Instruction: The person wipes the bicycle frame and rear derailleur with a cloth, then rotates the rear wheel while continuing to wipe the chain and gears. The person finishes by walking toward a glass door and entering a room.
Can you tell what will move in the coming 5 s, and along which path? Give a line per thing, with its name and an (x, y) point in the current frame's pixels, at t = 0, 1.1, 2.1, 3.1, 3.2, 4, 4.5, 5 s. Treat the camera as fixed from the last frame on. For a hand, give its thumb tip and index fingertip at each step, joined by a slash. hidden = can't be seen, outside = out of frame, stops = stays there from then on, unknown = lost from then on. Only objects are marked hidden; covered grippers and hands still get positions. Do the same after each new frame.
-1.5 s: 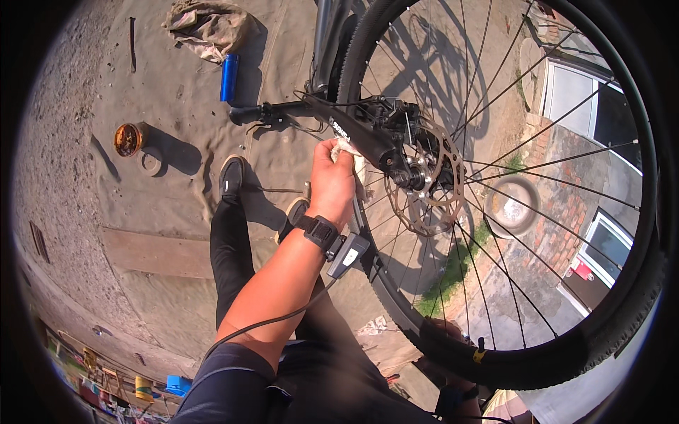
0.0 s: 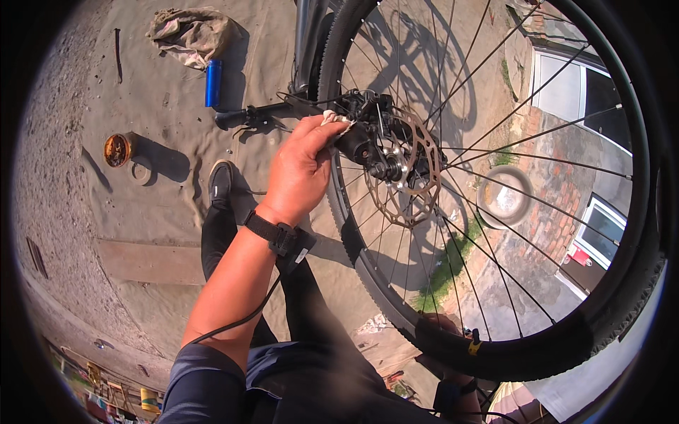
small dirty white cloth: (335, 121) (335, 98) (336, 126) (345, 173) (346, 171) (338, 213) (315, 234) (313, 251)
bicycle front wheel with knobby tire: (424, 164) (424, 158) (426, 161) (424, 156) (424, 154) (409, 149) (456, 184) (481, 222)
left hand: (326, 151)/(349, 125) (319, 129)/(340, 105) (326, 145)/(342, 131) (353, 168)/(339, 155) (352, 165)/(335, 152) (338, 201)/(333, 190) (311, 226)/(310, 222) (305, 244)/(303, 228)
right hand: (413, 363)/(428, 319) (415, 361)/(429, 316) (413, 361)/(427, 319) (414, 359)/(427, 318) (415, 358)/(428, 318) (409, 360)/(425, 316) (451, 375)/(473, 316) (501, 375)/(511, 322)

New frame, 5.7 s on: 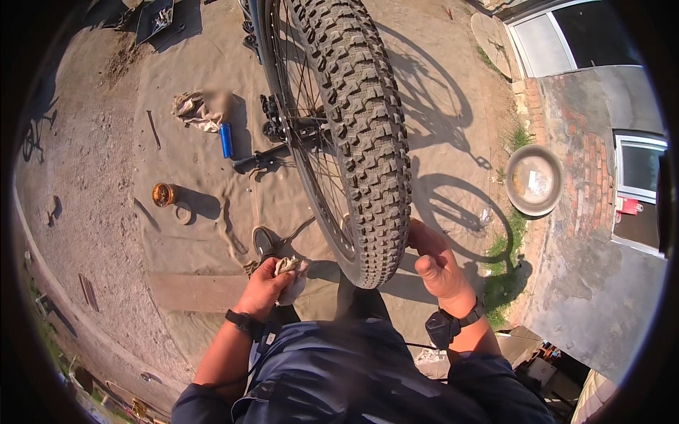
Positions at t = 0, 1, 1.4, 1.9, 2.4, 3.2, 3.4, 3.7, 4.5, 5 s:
small dirty white cloth: (291, 276) (388, 168) (335, 88) hidden hidden (305, 127) (315, 113) (312, 126) (315, 128) (314, 132)
left hand: (292, 274)/(292, 268) (373, 263)/(376, 266) (382, 252)/(384, 253) (401, 244)/(401, 242) (397, 250)/(400, 248) (398, 258)/(401, 256) (396, 253)/(404, 253) (400, 254)/(398, 249) (401, 252)/(397, 245) (398, 248)/(398, 244)
right hand: (411, 266)/(393, 225) (396, 171)/(399, 157) (338, 97)/(344, 84) (304, 112)/(300, 116) (316, 126)/(308, 126) (321, 129)/(310, 123) (321, 106)/(307, 108) (330, 115)/(307, 116) (350, 107)/(335, 111) (315, 118)/(315, 123)

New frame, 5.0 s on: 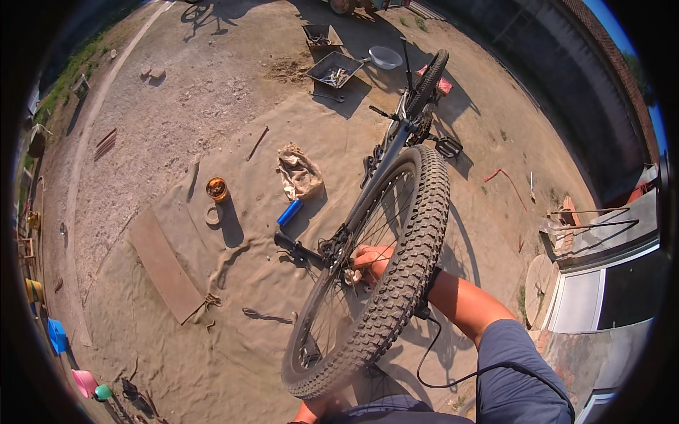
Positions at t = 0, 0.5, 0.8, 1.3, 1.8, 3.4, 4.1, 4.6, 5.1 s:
small dirty white cloth: (353, 275) (357, 282) (350, 279) (352, 298) (340, 279) (370, 377) (360, 385) stops
left hand: (331, 393)/(334, 390) (330, 389)/(333, 390) (327, 388)/(331, 391) (326, 392)/(328, 399) (325, 396)/(327, 402) (362, 389)/(361, 380) (354, 385)/(352, 375) (353, 381)/(356, 375) (350, 388)/(352, 376)
right hand: (362, 266)/(359, 269) (359, 285)/(351, 279) (360, 286)/(353, 276) (356, 302)/(350, 294) (362, 287)/(352, 275) (375, 370)/(375, 352) (367, 377)/(364, 365) (355, 390)/(355, 363) (352, 378)/(358, 377)

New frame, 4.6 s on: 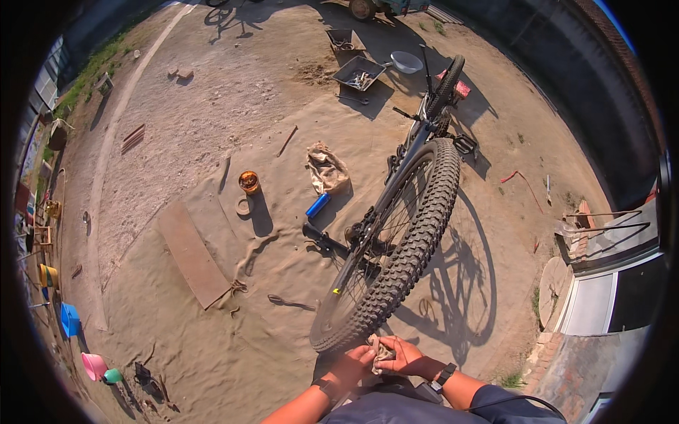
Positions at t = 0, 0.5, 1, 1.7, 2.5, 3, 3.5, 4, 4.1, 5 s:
small dirty white cloth: (379, 354) (378, 357) (380, 342) (384, 257) (392, 250) (381, 279) (382, 287) (383, 352) (383, 353) (409, 333)
left hand: (374, 354)/(377, 351) (370, 363)/(372, 352) (369, 343)/(370, 343) (376, 339)/(378, 342) (370, 344)/(370, 346) (371, 341)/(372, 343) (371, 341)/(371, 344) (383, 339)/(380, 340) (384, 342)/(380, 341) (403, 331)/(400, 331)
right hand: (375, 364)/(376, 338) (373, 352)/(378, 353) (381, 344)/(382, 334) (384, 267)/(385, 257) (392, 260)/(395, 249) (386, 277)/(386, 272) (389, 293)/(386, 284) (388, 356)/(380, 346) (388, 357)/(380, 348) (417, 324)/(413, 322)

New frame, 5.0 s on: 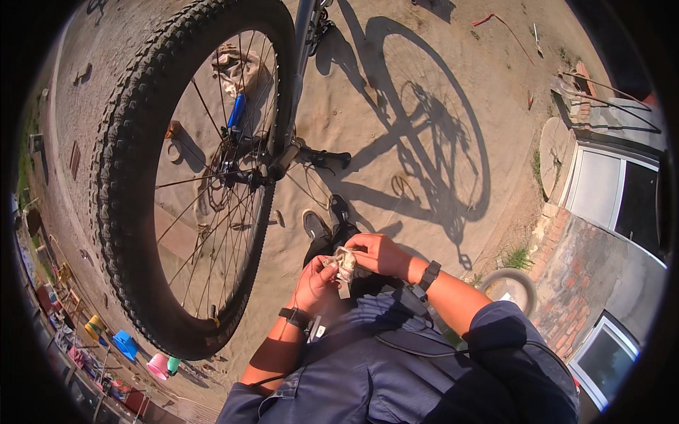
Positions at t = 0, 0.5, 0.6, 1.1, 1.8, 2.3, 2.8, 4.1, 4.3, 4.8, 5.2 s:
small dirty white cloth: (344, 266) (361, 222) (375, 203) (391, 170) (340, 141) (288, 131) (283, 146) (294, 93) (319, 57) (335, 121) (325, 126)
left hand: (335, 265)/(334, 263) (356, 222)/(354, 222) (371, 206)/(369, 206) (384, 183)/(378, 182) (349, 145)/(340, 147) (338, 138)/(331, 136) (344, 126)/(336, 122) (343, 134)/(335, 130) (340, 130)/(330, 127) (336, 128)/(333, 125) (319, 133)/(316, 128)
right hand: (351, 254)/(349, 248) (366, 223)/(356, 209) (382, 202)/(370, 193) (399, 159)/(393, 160) (350, 137)/(336, 133) (310, 127)/(300, 127) (306, 144)/(289, 138) (306, 85)/(305, 81) (337, 56)/(338, 54) (329, 109)/(325, 105) (331, 119)/(317, 118)

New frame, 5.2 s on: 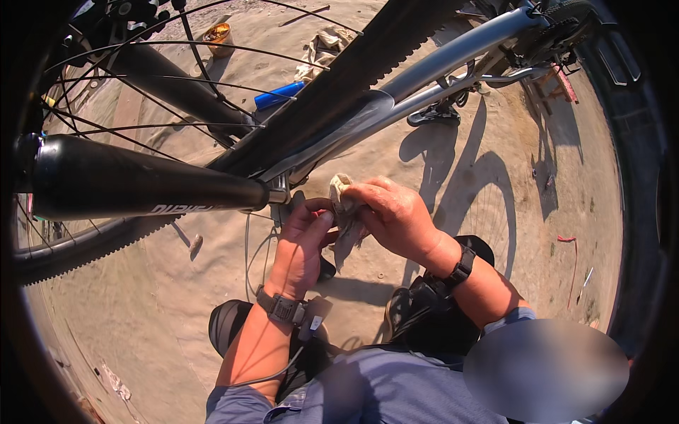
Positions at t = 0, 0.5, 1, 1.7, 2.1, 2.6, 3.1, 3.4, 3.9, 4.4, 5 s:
small dirty white cloth: (346, 214) (280, 159) (293, 157) (370, 220) (323, 202) (274, 178) (455, 111) (384, 211) (240, 201) hidden hidden
left hand: (325, 214)/(329, 202) (331, 217)/(333, 205) (338, 233)/(348, 212) (351, 223)/(351, 210) (307, 203)/(315, 191) (310, 210)/(316, 198) (327, 213)/(328, 202) (375, 217)/(364, 201) (238, 201)/(235, 201) (259, 171)/(252, 162) (256, 167)/(259, 163)
right hand: (364, 214)/(348, 190) (293, 188)/(276, 168) (313, 164)/(312, 162) (372, 212)/(369, 193) (344, 217)/(332, 195) (294, 185)/(286, 175) (453, 113)/(457, 110) (390, 201)/(389, 195) (368, 200)/(361, 179) (381, 215)/(378, 196) (292, 210)/(284, 178)

